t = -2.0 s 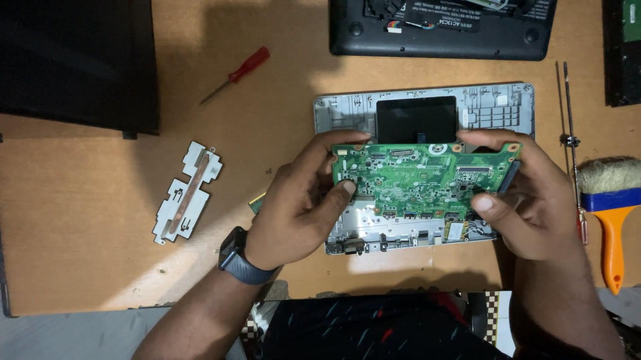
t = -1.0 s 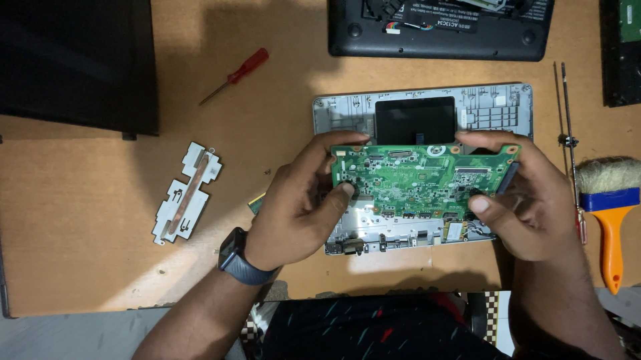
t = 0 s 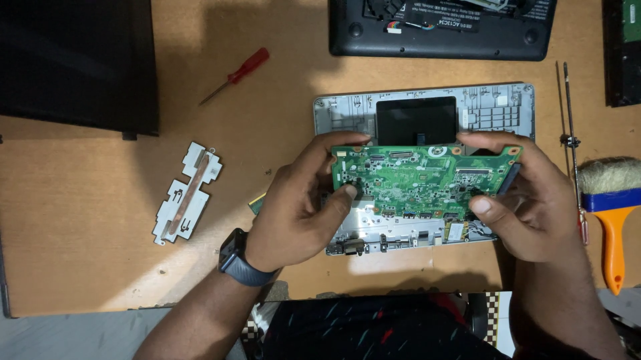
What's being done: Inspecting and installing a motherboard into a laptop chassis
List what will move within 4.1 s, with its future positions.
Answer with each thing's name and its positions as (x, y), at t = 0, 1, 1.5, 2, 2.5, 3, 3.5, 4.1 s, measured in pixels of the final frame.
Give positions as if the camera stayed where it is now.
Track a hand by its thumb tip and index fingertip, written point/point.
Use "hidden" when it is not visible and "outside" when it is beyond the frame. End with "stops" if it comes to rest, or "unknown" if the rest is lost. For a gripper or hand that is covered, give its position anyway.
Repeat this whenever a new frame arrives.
left hand: (349, 186)/(363, 140) (354, 187)/(362, 137) (355, 185)/(362, 136) (354, 185)/(361, 136) (352, 185)/(362, 136) (351, 186)/(365, 138) (348, 187)/(367, 141) (358, 187)/(322, 197)
right hand: (471, 200)/(469, 141) (470, 202)/(470, 144) (468, 201)/(467, 145) (469, 201)/(466, 145) (470, 196)/(469, 142) (478, 184)/(468, 143) (476, 195)/(471, 141) (484, 171)/(467, 137)

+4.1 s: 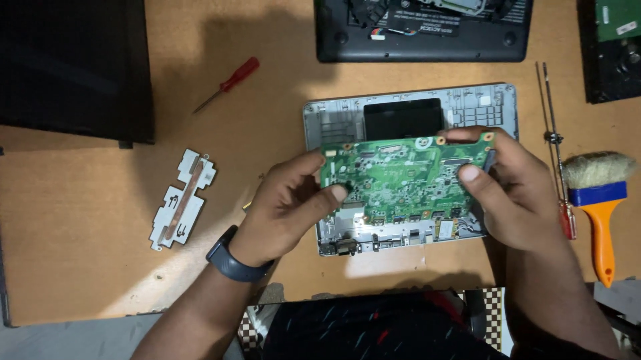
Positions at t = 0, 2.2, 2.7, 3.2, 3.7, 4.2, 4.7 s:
green laptop motherboard: (407, 178) (376, 158) (383, 163) (379, 156) (373, 151) (354, 130) (384, 154)
left hand: (344, 186)/(310, 197) (314, 177)/(318, 170) (328, 189)/(325, 192) (328, 189)/(301, 205) (318, 182)/(302, 193) (298, 168)/(300, 145) (320, 173)/(327, 151)

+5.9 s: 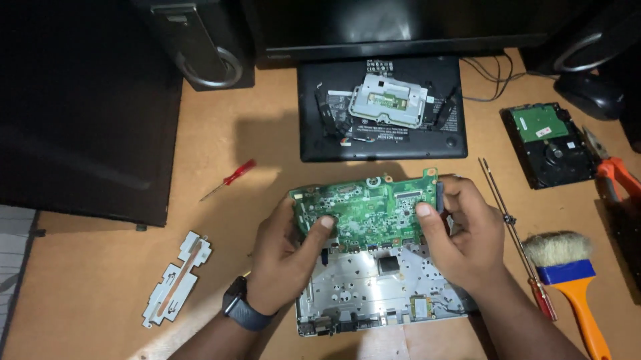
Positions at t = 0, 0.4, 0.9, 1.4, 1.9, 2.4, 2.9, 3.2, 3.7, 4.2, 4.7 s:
green laptop motherboard: (366, 212) (366, 213) (367, 207) (381, 205) (373, 206) (368, 206) (368, 210) (369, 208) stops
left hand: (327, 215)/(321, 186) (319, 215)/(322, 189) (317, 210)/(321, 187) (319, 215)/(320, 191) (307, 209)/(313, 176) (295, 209)/(300, 177) (300, 213)/(304, 178) (313, 219)/(306, 179) (315, 215)/(309, 178) (315, 213)/(310, 176) (319, 221)/(303, 184)
right hand: (423, 208)/(429, 196) (420, 204)/(427, 199) (424, 201)/(427, 191) (446, 190)/(445, 181) (432, 201)/(434, 190) (422, 207)/(432, 192) (425, 214)/(435, 191) (427, 208)/(434, 187) (417, 213)/(429, 182) (419, 217)/(432, 182) (428, 209)/(430, 182)

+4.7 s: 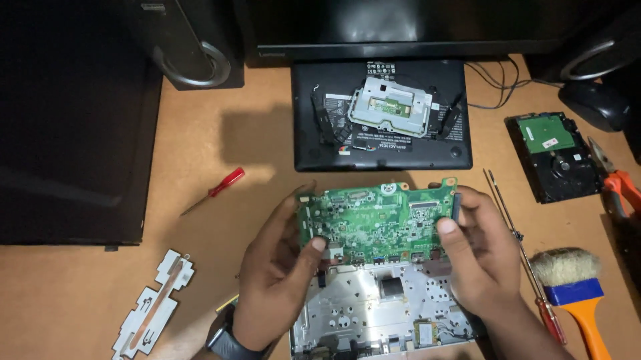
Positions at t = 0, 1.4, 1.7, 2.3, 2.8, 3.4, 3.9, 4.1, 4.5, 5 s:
green laptop motherboard: (377, 224) (387, 213) (377, 223) (381, 220) (371, 270) (343, 229) (354, 229) (353, 232) (410, 184) (458, 153)
left hand: (318, 242)/(300, 199) (318, 237)/(320, 198) (303, 235)/(328, 214) (340, 252)/(346, 230) (359, 276)/(367, 256) (337, 244)/(337, 232) (344, 255)/(340, 260) (338, 257)/(317, 281) (266, 211)/(282, 208) (244, 217)/(235, 183)
right hand: (438, 228)/(439, 196) (454, 203)/(458, 165) (442, 210)/(447, 170) (440, 232)/(428, 193) (403, 251)/(417, 250) (397, 261)/(383, 243) (408, 241)/(400, 226) (412, 241)/(403, 223) (461, 211)/(452, 209) (496, 206)/(480, 194)

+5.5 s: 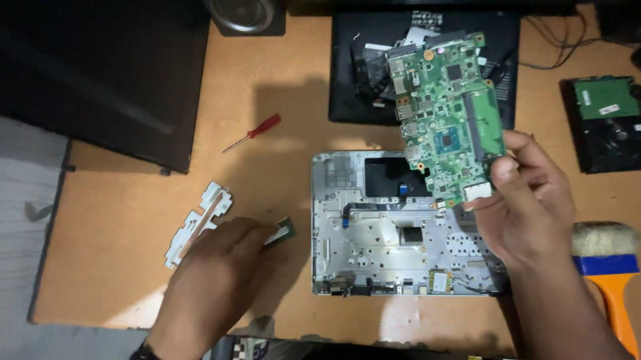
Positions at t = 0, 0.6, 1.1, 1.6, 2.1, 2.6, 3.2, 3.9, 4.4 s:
green laptop motherboard: (447, 120) (456, 119) (418, 135) (392, 144) (396, 149) (377, 167) (392, 176) (393, 180) (397, 180)
green RAM stick with white label: (278, 233) (274, 239) (399, 202) (436, 190) (428, 187) (436, 186) (426, 197) stops
left hand: (271, 254)/(271, 231) (242, 257)/(243, 254) (381, 231)/(375, 218) (429, 218)/(424, 216) (401, 179)/(394, 131) (365, 172)/(368, 160) (380, 191)/(378, 178) (380, 188)/(380, 164) (383, 193)/(385, 175)
right hand: (502, 168)/(501, 135) (507, 170)/(498, 136) (449, 200)/(457, 170) (448, 199)/(452, 187) (452, 189)/(444, 195) (459, 183)/(457, 197) (442, 193)/(447, 205) stops

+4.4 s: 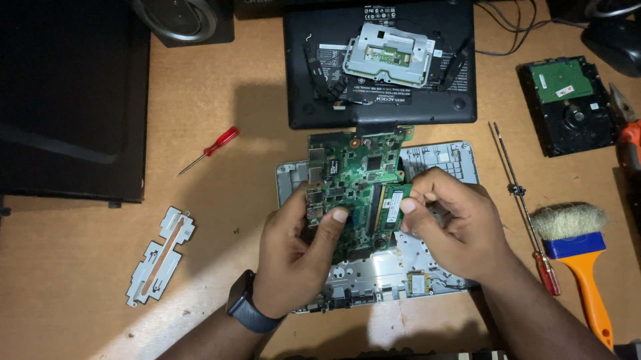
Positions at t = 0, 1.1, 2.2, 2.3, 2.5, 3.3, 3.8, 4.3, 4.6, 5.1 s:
green laptop motherboard: (356, 194) (353, 194) (345, 195) (345, 196) (343, 198) (318, 183) (288, 167) (296, 169) (329, 186) (351, 194)
green RAM stick with white label: (394, 207) (392, 206) (387, 210) (386, 210) (383, 216) (358, 266) (358, 266) (376, 259) (414, 213) (391, 209)
left hand: (340, 210)/(343, 189) (340, 211)/(339, 187) (329, 206)/(333, 190) (329, 206)/(334, 186) (326, 208)/(330, 180) (306, 195)/(308, 173) (277, 183)/(278, 163) (285, 184)/(287, 167) (313, 198)/(316, 181) (338, 209)/(339, 198)
right hand: (405, 203)/(411, 215) (404, 205)/(413, 216) (398, 211)/(406, 211) (396, 212)/(405, 213) (392, 218)/(398, 204) (377, 240)/(378, 223) (368, 279)/(356, 236) (376, 269)/(379, 258) (416, 203)/(418, 191) (397, 204)/(403, 181)

